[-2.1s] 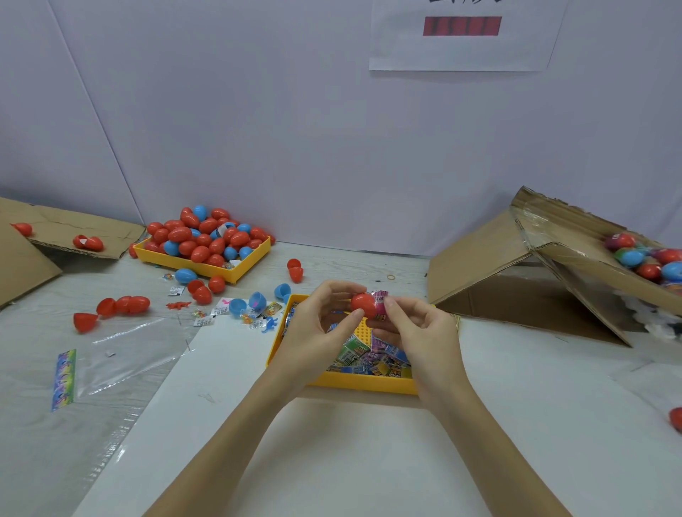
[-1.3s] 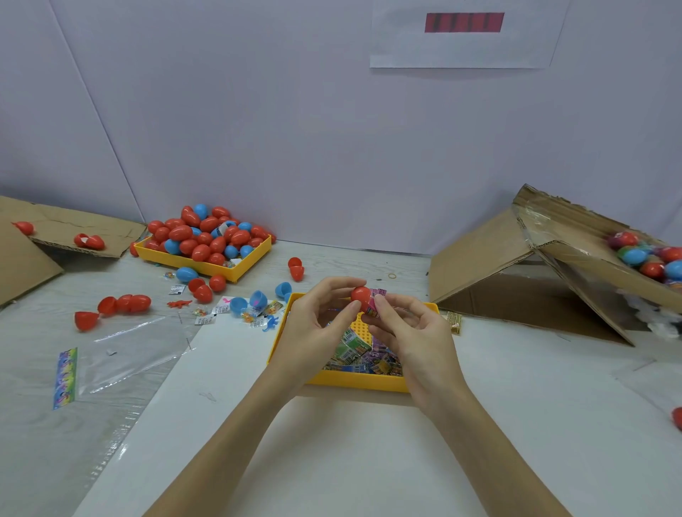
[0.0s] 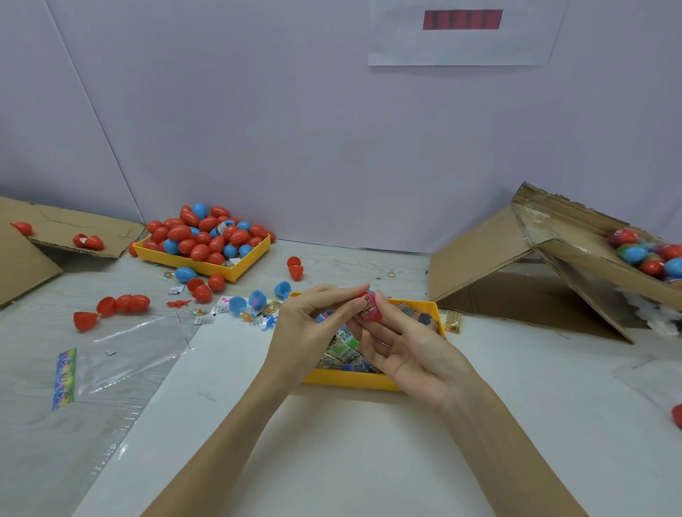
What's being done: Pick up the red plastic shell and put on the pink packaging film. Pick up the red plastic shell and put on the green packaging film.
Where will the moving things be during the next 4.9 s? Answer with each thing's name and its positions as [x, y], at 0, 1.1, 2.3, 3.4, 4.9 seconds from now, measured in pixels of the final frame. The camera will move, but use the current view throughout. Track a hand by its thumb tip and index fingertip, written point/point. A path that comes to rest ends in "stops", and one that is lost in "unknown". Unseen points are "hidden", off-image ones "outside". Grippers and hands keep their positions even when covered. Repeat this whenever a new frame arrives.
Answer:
red plastic egg shell: hidden hidden [351, 301] [367, 323] [321, 315]
green packaging film: [345, 343] [345, 343] [345, 343] hidden [370, 318]
left hand: [358, 303]/[363, 282] [295, 273]/[310, 282] [366, 303]/[347, 298] [382, 333]/[362, 296] [324, 288]/[334, 308]
right hand: [373, 293]/[353, 299] [402, 290]/[379, 311] [380, 311]/[373, 293] [367, 340]/[375, 320] [377, 316]/[374, 337]

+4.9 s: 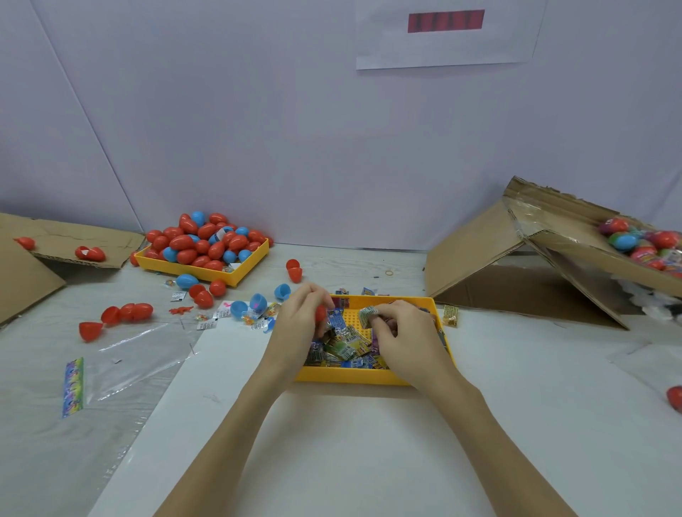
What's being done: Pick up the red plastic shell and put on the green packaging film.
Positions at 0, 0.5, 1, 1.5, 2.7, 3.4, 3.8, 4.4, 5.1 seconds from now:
red plastic egg shell: [320, 314] [315, 309] [326, 316] [345, 303] [350, 299] stops
green packaging film: [368, 316] [358, 308] [370, 312] [377, 305] [368, 299] stops
left hand: [322, 288]/[333, 307] [348, 295]/[345, 299] [361, 312]/[357, 310] [342, 301]/[355, 273] [349, 301]/[352, 281] stops
right hand: [375, 313]/[373, 334] [369, 310]/[366, 310] [367, 313]/[362, 310] [376, 302]/[379, 309] [374, 296]/[369, 291] [377, 292]/[371, 288] [374, 294]/[369, 290] stops

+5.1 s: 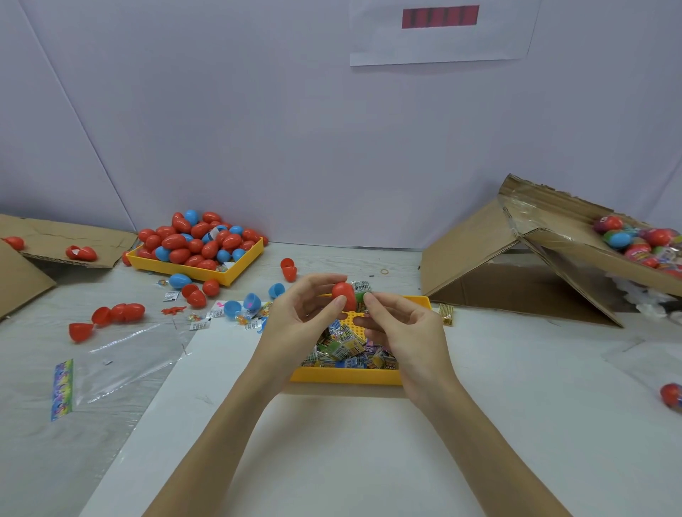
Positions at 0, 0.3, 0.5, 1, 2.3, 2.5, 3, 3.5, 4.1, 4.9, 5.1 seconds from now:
left hand: [344, 296]/[344, 276] [347, 298]/[347, 276] [351, 300]/[348, 273] [356, 308]/[348, 267] [355, 302]/[355, 270] [360, 310]/[357, 280] [358, 309]/[347, 278] [341, 292]/[349, 269] [341, 289]/[348, 279] [347, 293]/[346, 281] [350, 294]/[348, 282]
right hand: [367, 295]/[363, 291] [365, 297]/[363, 292] [364, 298]/[361, 295] [358, 300]/[342, 309] [363, 289]/[338, 301] [362, 289]/[335, 308] [363, 288]/[352, 289] [357, 296]/[346, 290] [353, 306]/[354, 293] [361, 299]/[352, 288] [361, 302]/[352, 288]

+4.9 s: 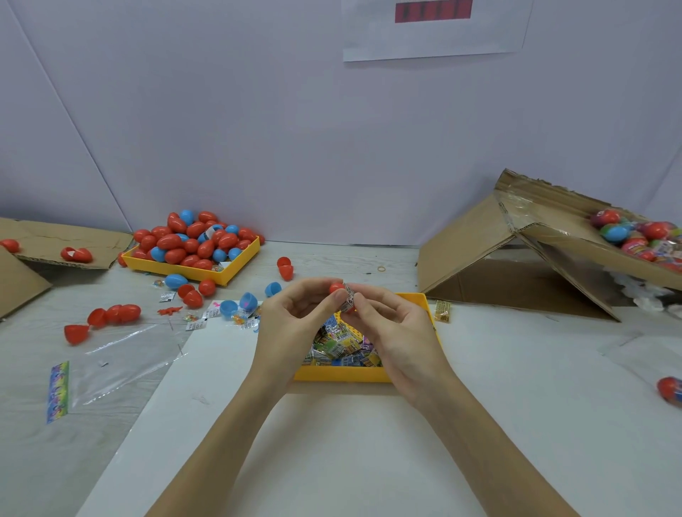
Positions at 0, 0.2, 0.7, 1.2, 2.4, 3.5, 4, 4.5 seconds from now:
red plastic egg shell: [340, 294] [340, 293] [381, 266] hidden hidden hidden hidden hidden
green packaging film: [347, 301] [347, 301] [381, 271] hidden hidden hidden hidden hidden
red plastic egg shell: hidden hidden hidden hidden [343, 295] [307, 284] [305, 293] [311, 311]
green packaging film: hidden hidden hidden hidden hidden [332, 345] [338, 332] [343, 312]
left hand: [342, 291]/[341, 279] [344, 292]/[343, 280] [314, 271]/[332, 268] [300, 275]/[317, 286] [360, 302]/[356, 279] [319, 283]/[322, 257] [304, 286]/[321, 278] [338, 308]/[335, 302]
right hand: [356, 297]/[347, 285] [356, 300]/[347, 286] [383, 272]/[372, 268] [386, 283]/[367, 298] [383, 296]/[370, 285] [329, 336]/[343, 321] [352, 334]/[352, 333] [350, 313]/[345, 308]

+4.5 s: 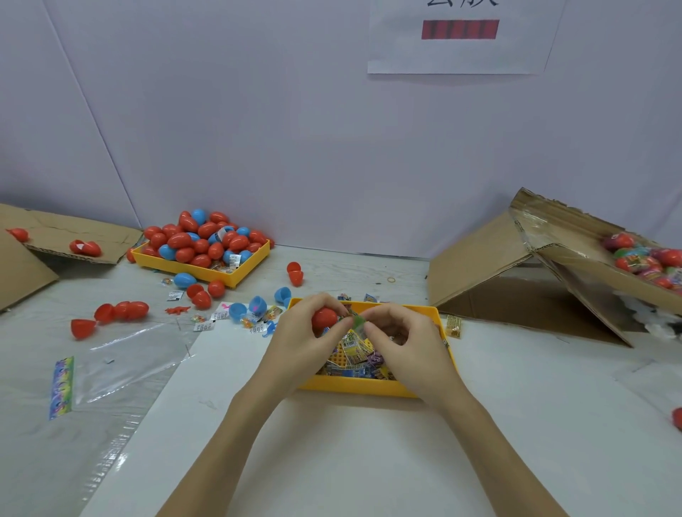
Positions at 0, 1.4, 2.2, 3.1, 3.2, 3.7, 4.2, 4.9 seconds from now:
red plastic egg shell: [325, 319] [345, 324] [369, 317] [362, 312] [363, 313] [358, 315] [359, 311] [361, 305]
green packaging film: [358, 322] [395, 306] [390, 315] [386, 313] [387, 313] [373, 305] stops
left hand: [353, 318]/[351, 312] [355, 324]/[352, 310] [367, 327]/[368, 303] [356, 316]/[359, 299] [359, 318]/[360, 299] [362, 316]/[363, 297] [358, 315]/[355, 292] [363, 317]/[359, 291]
right hand: [365, 323]/[359, 318] [397, 298]/[401, 296] [395, 294]/[391, 313] [394, 294]/[383, 325] [396, 294]/[383, 322] [373, 308]/[378, 298] [377, 307]/[379, 296] [397, 294]/[369, 302]

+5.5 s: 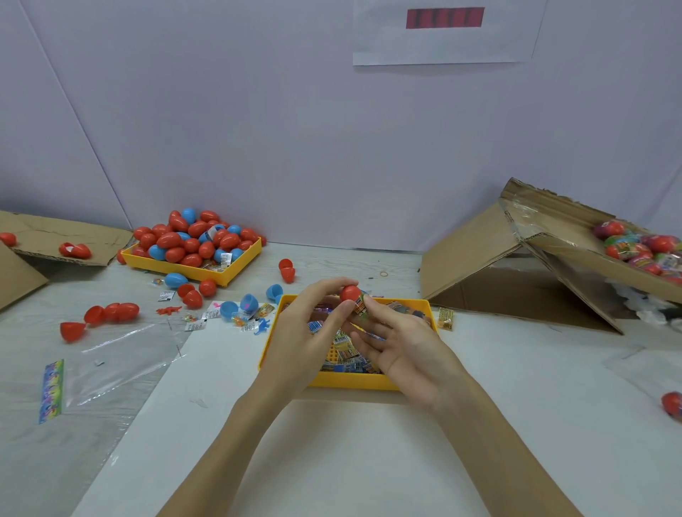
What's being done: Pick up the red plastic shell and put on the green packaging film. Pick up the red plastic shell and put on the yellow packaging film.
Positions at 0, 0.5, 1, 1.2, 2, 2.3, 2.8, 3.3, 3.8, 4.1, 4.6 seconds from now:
red plastic egg shell: [352, 296] [357, 306] [349, 305] [387, 278] hidden hidden hidden hidden hidden hidden hidden
green packaging film: [360, 303] [357, 306] [354, 305] [388, 280] hidden hidden hidden hidden hidden hidden hidden
red plastic egg shell: hidden hidden hidden hidden hidden hidden [225, 234] [363, 299] [365, 312] [353, 303] [306, 294]
left hand: [348, 300]/[354, 281] [341, 295]/[356, 286] [356, 310]/[359, 286] [326, 287]/[328, 261] [301, 305]/[296, 292] [257, 245]/[245, 238] [243, 246]/[239, 239] [371, 298]/[364, 284] [367, 304]/[358, 300] [364, 306]/[356, 291] [303, 274]/[322, 284]
right hand: [361, 295]/[344, 298] [357, 294]/[340, 299] [358, 294]/[336, 314] [393, 269]/[366, 279] [377, 306]/[364, 329] [375, 308]/[364, 331] [377, 305]/[363, 328] [365, 323]/[373, 278] [352, 325]/[368, 308] [343, 333]/[363, 297] [350, 337]/[351, 331]

